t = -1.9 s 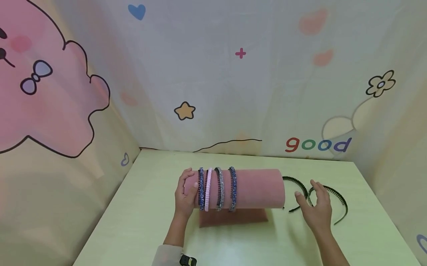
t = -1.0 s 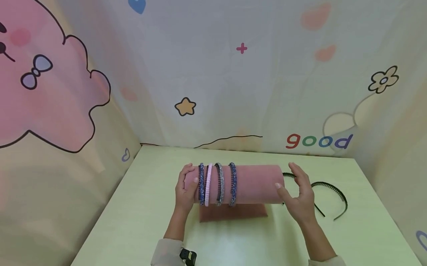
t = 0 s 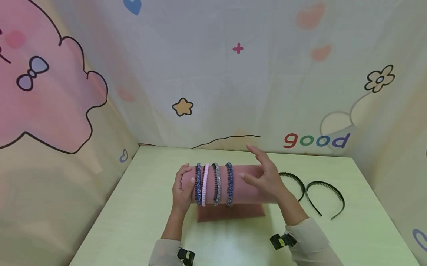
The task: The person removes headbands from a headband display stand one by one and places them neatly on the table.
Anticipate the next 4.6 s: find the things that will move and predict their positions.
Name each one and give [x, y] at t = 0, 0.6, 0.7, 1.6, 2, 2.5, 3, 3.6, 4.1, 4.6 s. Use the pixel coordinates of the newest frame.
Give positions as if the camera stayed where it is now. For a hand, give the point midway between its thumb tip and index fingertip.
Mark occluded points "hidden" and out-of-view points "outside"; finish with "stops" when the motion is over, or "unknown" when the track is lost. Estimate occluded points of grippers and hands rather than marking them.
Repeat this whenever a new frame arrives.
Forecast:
blue rhinestone headband: [230, 184] [230, 184] [230, 184] [231, 184] [235, 183] [247, 182] [261, 181] [268, 182] [276, 182] [284, 182]
right hand: [245, 159] [233, 166] [231, 169] [229, 175] [232, 175] [242, 175] [256, 174] [264, 175] [271, 175] [278, 175]

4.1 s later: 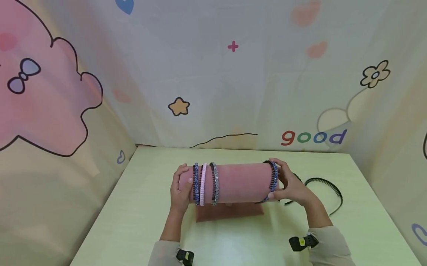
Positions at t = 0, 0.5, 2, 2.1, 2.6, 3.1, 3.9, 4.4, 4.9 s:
blue rhinestone headband: [274, 180] [281, 180] [303, 181] [304, 182] [310, 186] [320, 190] [336, 195] [350, 196] [359, 196]
right hand: [269, 173] [276, 173] [300, 173] [302, 174] [308, 178] [318, 182] [333, 188] [345, 192] [352, 192]

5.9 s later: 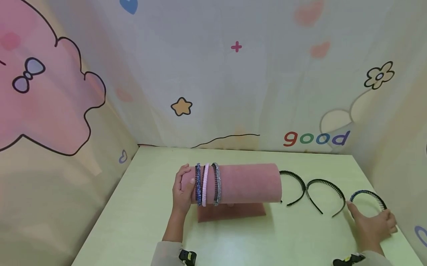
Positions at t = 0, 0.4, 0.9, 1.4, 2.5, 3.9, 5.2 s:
right hand: [361, 201] [360, 202] [360, 203] [359, 202] [345, 195] [290, 176] [238, 163]

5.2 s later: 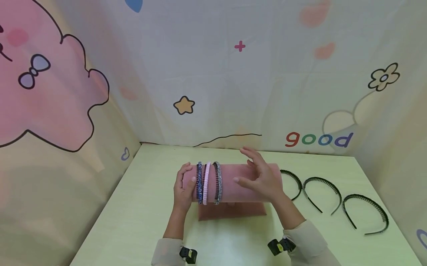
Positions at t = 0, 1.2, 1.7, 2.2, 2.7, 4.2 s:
silver rhinestone headband: [219, 183] [219, 183] [219, 182] [223, 182] [228, 182] [245, 182]
right hand: [239, 162] [217, 173] [217, 175] [220, 176] [226, 177] [241, 178]

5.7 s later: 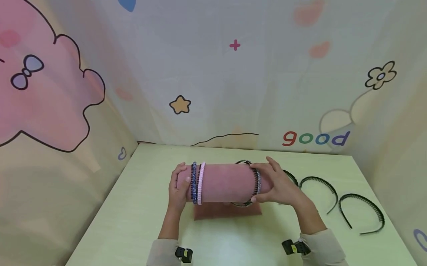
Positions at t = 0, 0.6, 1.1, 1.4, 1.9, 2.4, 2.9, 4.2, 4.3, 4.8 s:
silver rhinestone headband: [257, 183] [263, 183] [268, 183] [270, 182] [274, 182] [278, 182] [277, 182] [281, 181] [283, 181] [291, 187]
right hand: [252, 180] [259, 178] [262, 180] [263, 180] [267, 179] [270, 178] [269, 178] [270, 178] [272, 178] [281, 183]

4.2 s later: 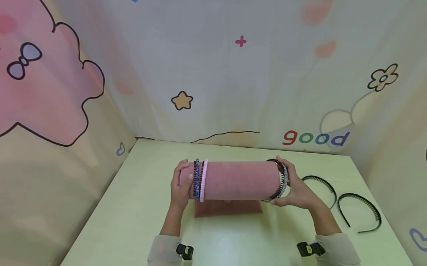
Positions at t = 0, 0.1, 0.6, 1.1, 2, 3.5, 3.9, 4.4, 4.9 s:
silver rhinestone headband: [284, 180] [286, 180] [293, 186] [294, 196] [302, 210] [293, 210] [290, 212] [287, 214] [286, 216]
right hand: [273, 177] [275, 177] [283, 182] [288, 188] [303, 201] [291, 205] [287, 206] [283, 207] [283, 208]

